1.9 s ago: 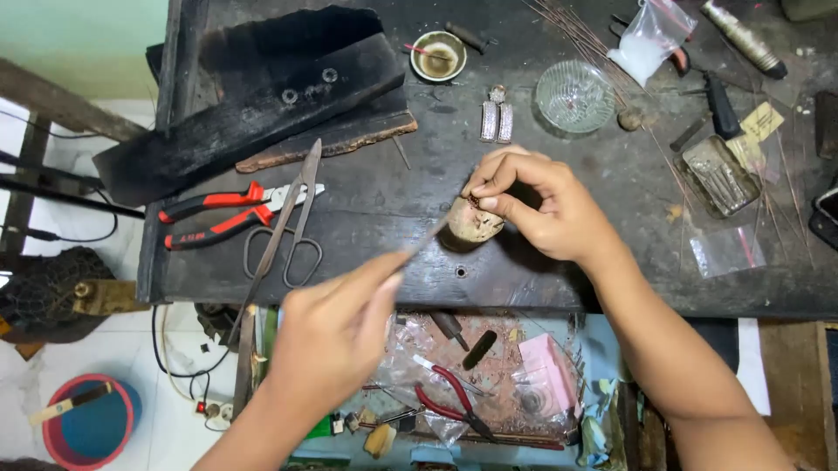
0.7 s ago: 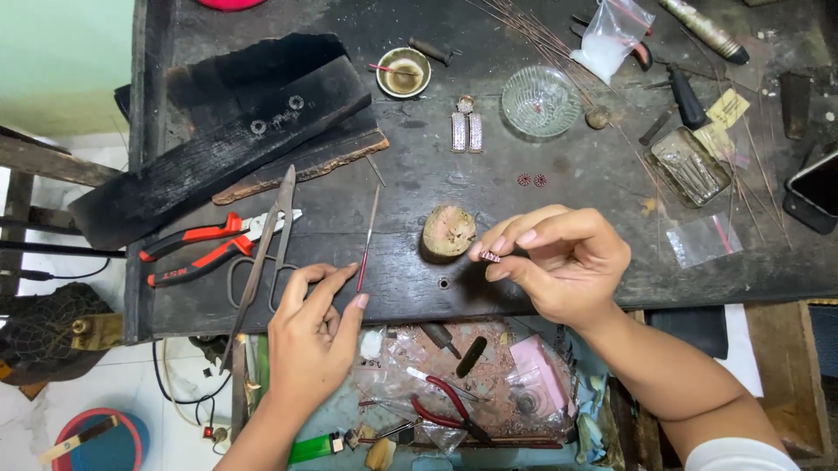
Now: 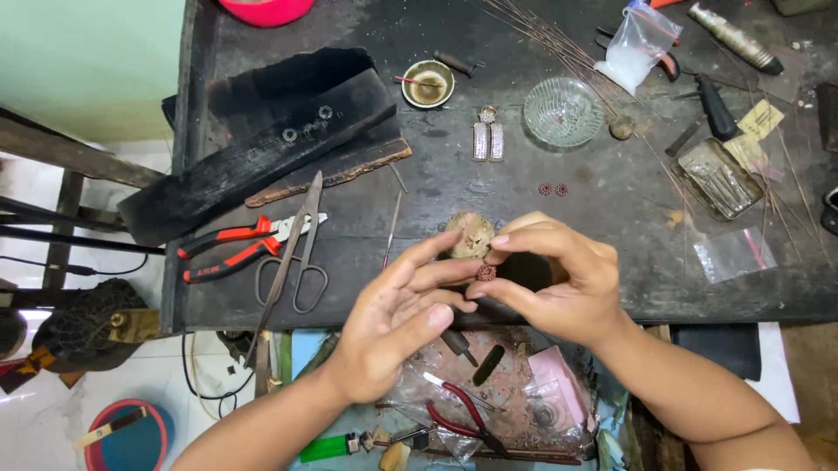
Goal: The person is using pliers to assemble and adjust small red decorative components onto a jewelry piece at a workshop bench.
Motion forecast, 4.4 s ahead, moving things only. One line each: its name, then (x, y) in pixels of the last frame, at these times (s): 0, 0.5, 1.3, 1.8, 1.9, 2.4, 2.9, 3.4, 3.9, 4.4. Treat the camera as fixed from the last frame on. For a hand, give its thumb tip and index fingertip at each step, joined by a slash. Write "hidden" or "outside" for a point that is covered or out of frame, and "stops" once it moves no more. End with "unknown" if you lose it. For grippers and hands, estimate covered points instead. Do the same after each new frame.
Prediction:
round red filigree jewelry piece: (486, 272) (451, 284) (427, 266) (427, 277) (431, 283) (437, 289) (438, 294) (438, 295) (440, 293) (446, 299)
small round red jewelry component: hidden hidden hidden (458, 281) (456, 283) (447, 294) (442, 295) (441, 296) (441, 295) (446, 299)
left hand: (447, 313)/(454, 238) (414, 319)/(436, 258) (412, 284)/(418, 250) (416, 287)/(421, 259) (419, 292)/(429, 271) (427, 298)/(433, 281) (431, 300)/(438, 286) (430, 298)/(438, 287) (433, 297)/(442, 283) (434, 308)/(440, 291)
right hand: (471, 295)/(498, 243) (505, 259)/(541, 223) (564, 258)/(553, 255) (455, 289)/(467, 266) (465, 281)/(469, 268) (456, 291)/(448, 290) (450, 295)/(446, 293) (448, 294)/(442, 294) (448, 297)/(445, 298) (455, 302)/(457, 284)

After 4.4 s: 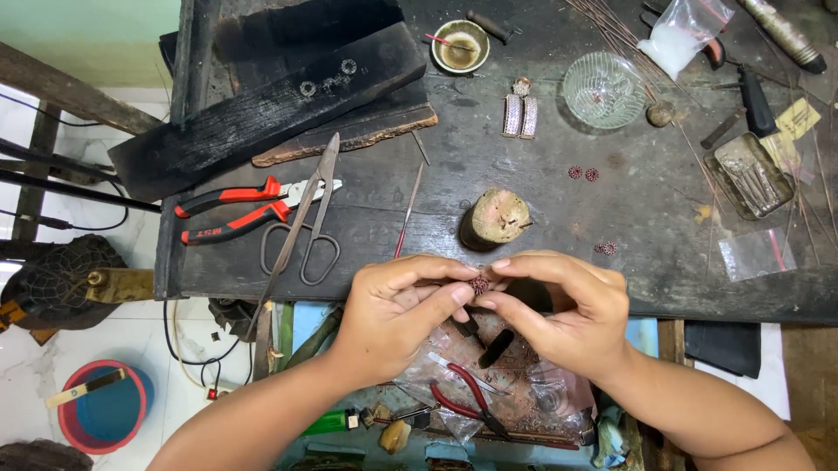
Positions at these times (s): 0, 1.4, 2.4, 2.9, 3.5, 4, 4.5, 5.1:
left hand: (467, 293)/(474, 274) (466, 289)/(479, 293) (469, 291)/(477, 292) (465, 305)/(470, 288) (478, 307)/(473, 286) (472, 297)/(468, 295) (471, 300)/(467, 295) (473, 303)/(464, 301)
right hand: (489, 287)/(495, 268) (488, 288)/(493, 281) (487, 286)/(490, 281) (484, 293)/(488, 287) (492, 300)/(500, 296) (488, 298)/(498, 294) (487, 295)/(498, 295) (489, 304)/(494, 301)

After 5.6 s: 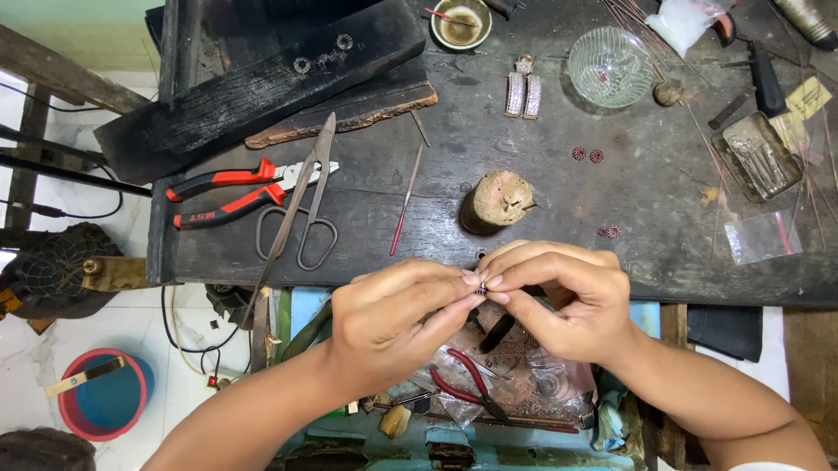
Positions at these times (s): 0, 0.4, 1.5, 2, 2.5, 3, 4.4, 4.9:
round red filigree jewelry piece: (482, 288) (489, 277) (492, 271) (491, 276) (490, 275) (500, 278) (540, 261) (545, 262)
small red-handled round-nose pliers: (473, 390) (473, 390) (473, 390) (473, 390) (473, 390) (473, 390) (479, 371) (460, 306)
left hand: (479, 298)/(473, 288) (487, 299)/(478, 273) (475, 272)/(498, 264) (480, 276)/(514, 276) (478, 278)/(507, 260) (484, 280)/(503, 243) (480, 398)/(481, 370) (472, 353)/(470, 290)
right hand: (492, 288)/(491, 287) (502, 279)/(508, 273) (499, 280)/(522, 274) (492, 291)/(529, 290) (498, 286)/(522, 277) (507, 284)/(514, 268) (545, 273)/(544, 252) (556, 274)/(559, 256)

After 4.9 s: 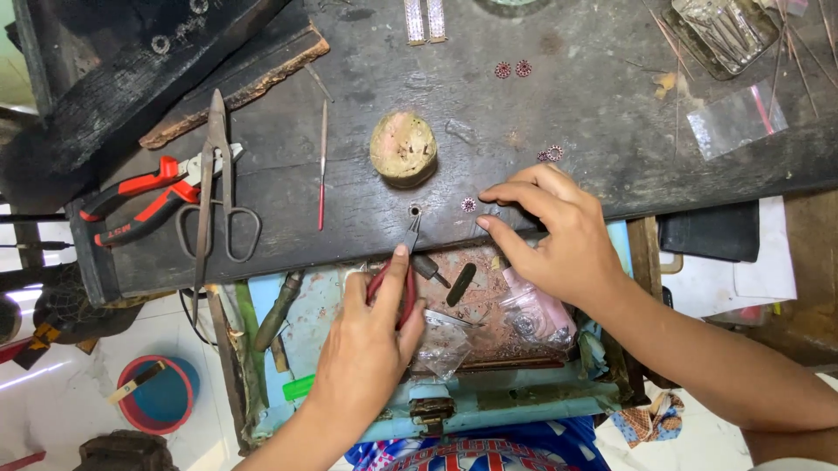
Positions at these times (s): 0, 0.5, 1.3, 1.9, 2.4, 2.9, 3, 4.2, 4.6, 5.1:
small red-handled round-nose pliers: (399, 268) (455, 234) (462, 233) (458, 232) (455, 232) (458, 232) (459, 234) (454, 232) (442, 230) (456, 239)
left hand: (421, 313)/(405, 250) (476, 271)/(454, 219) (480, 263)/(456, 213) (477, 265)/(454, 215) (474, 265)/(451, 214) (476, 265)/(452, 216) (475, 266)/(455, 216) (474, 264)/(445, 215) (464, 262)/(431, 214) (477, 269)/(452, 221)

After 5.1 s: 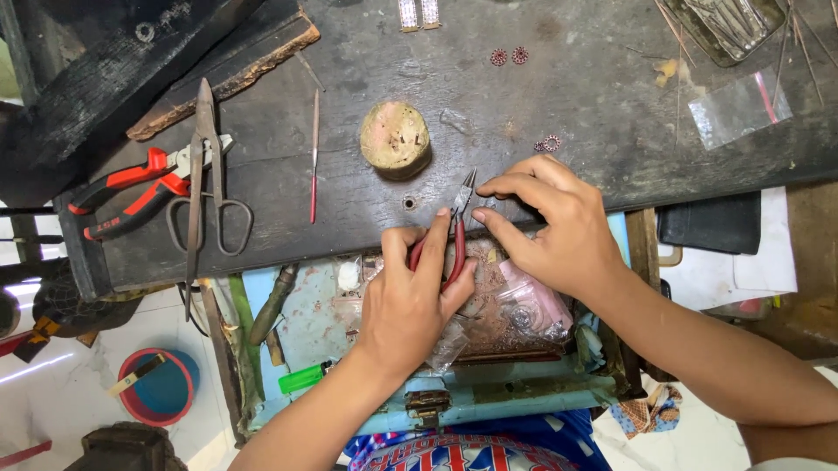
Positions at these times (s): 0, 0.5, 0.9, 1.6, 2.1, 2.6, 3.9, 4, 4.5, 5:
round red filigree jewelry piece: (466, 198) (466, 198) (450, 218) (373, 248) (366, 236) (374, 224) (456, 198) (459, 200) stops
small red-handled round-nose pliers: (448, 233) (405, 234) (370, 243) (287, 237) (288, 220) (286, 242) (285, 279) (285, 281) (275, 272) (290, 256)
left hand: (471, 263)/(445, 214) (433, 266)/(386, 216) (415, 251)/(423, 239) (353, 284)/(380, 247) (336, 255)/(398, 235) (291, 278)/(372, 191) (296, 279)/(408, 213) (300, 282)/(412, 220) (300, 279)/(409, 238) (293, 263)/(406, 237)
right hand: (477, 210)/(481, 192) (473, 213)/(476, 190) (456, 221)/(448, 205) (361, 277)/(368, 229) (345, 272)/(360, 208) (373, 240)/(388, 209) (462, 203)/(489, 192) (463, 199)/(487, 197) (466, 206)/(494, 202) (463, 209)/(489, 199)

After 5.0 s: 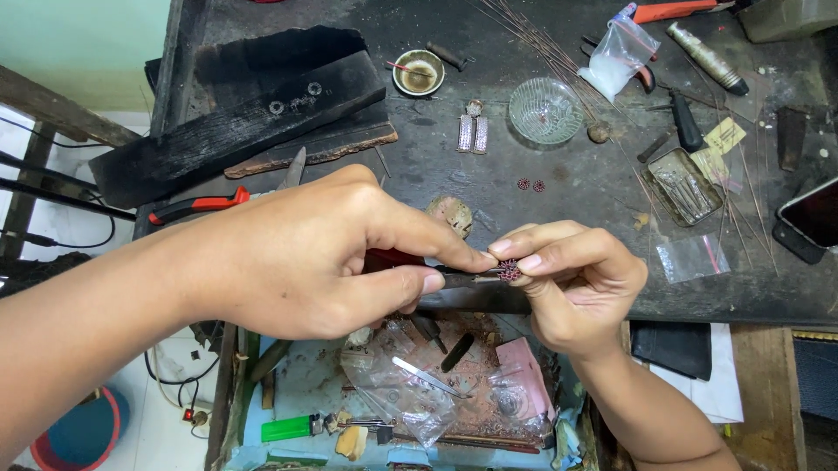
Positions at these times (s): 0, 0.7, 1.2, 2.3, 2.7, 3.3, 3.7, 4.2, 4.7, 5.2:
round red filigree jewelry piece: (508, 270) (512, 271) (511, 272) (524, 271) (520, 266) (513, 271) (506, 275) (503, 270) (500, 270) (525, 269)
small red-handled round-nose pliers: (416, 272) (421, 270) (424, 269) (405, 265) (417, 281) (461, 267) (457, 263) (455, 266) (447, 264) (425, 273)
left hand: (423, 276)/(491, 276) (428, 274)/(492, 281) (429, 272)/(490, 283) (405, 268)/(490, 256) (422, 285)/(482, 265) (516, 306)/(497, 277) (512, 297)/(497, 276) (492, 281)/(504, 266) (495, 287)/(497, 264) (440, 284)/(494, 224)
right hand: (516, 271)/(533, 269) (522, 266)/(537, 272) (521, 267)/(537, 273) (535, 275)/(562, 261) (528, 276)/(543, 265) (514, 275)/(553, 264) (507, 293)/(532, 270) (510, 282)/(539, 265) (507, 286)/(523, 270) (526, 278)/(549, 272)

